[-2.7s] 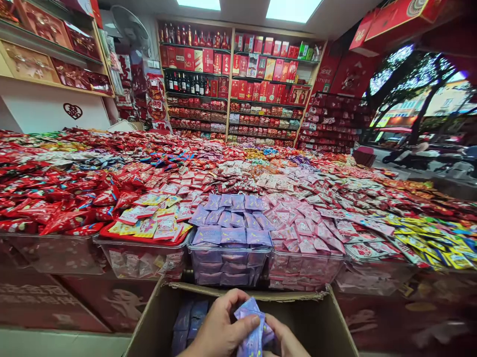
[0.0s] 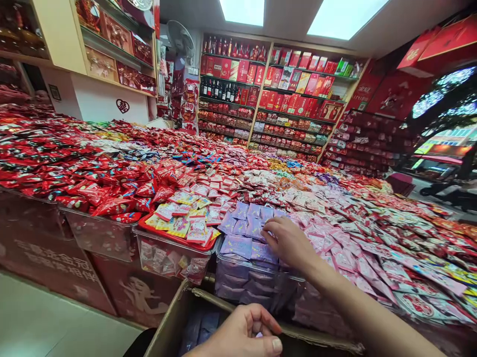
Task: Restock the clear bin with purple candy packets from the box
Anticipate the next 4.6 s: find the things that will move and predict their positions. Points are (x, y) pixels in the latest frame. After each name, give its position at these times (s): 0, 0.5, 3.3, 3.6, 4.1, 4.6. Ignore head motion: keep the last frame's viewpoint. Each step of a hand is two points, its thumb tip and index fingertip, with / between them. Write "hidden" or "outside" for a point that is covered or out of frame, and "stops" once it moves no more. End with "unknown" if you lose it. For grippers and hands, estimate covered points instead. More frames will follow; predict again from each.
purple candy packet: hidden outside (271, 234) stops
right hand: (266, 231)/(265, 234) (306, 247)/(297, 239) (279, 232)/(278, 236) outside unknown

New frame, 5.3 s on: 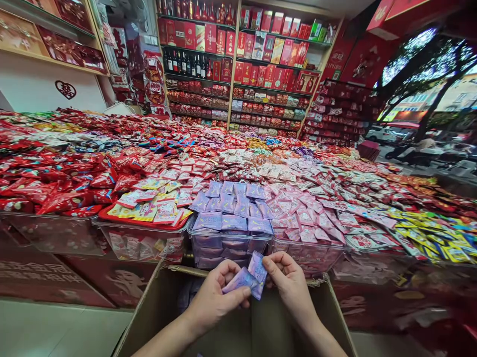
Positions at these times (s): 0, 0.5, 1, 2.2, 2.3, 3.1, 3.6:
purple candy packet: (257, 273) (256, 278) (253, 274) (205, 203) stops
purple candy packet: (238, 283) (235, 290) (229, 287) (224, 283) (223, 283) (243, 279) (245, 288)
left hand: (252, 289)/(242, 281) (246, 298)/(247, 280) (240, 290)/(237, 276) unknown
right hand: (264, 261)/(266, 264) (271, 268)/(267, 274) (265, 260)/(262, 269) (206, 198)/(207, 198) (208, 196)/(209, 197) (256, 259)/(257, 274) (257, 301)/(252, 286)

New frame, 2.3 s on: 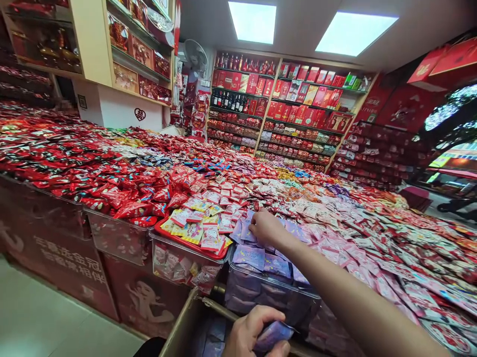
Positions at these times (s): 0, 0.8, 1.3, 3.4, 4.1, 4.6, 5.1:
purple candy packet: (273, 336) (299, 340) (308, 356) hidden hidden hidden hidden
purple candy packet: hidden hidden hidden hidden hidden outside (305, 347)
left hand: (281, 345)/(281, 318) (303, 345)/(295, 311) (286, 322)/(294, 319) unknown
right hand: (252, 224)/(252, 225) (316, 317)/(315, 339) outside (304, 302)/(299, 307) unknown

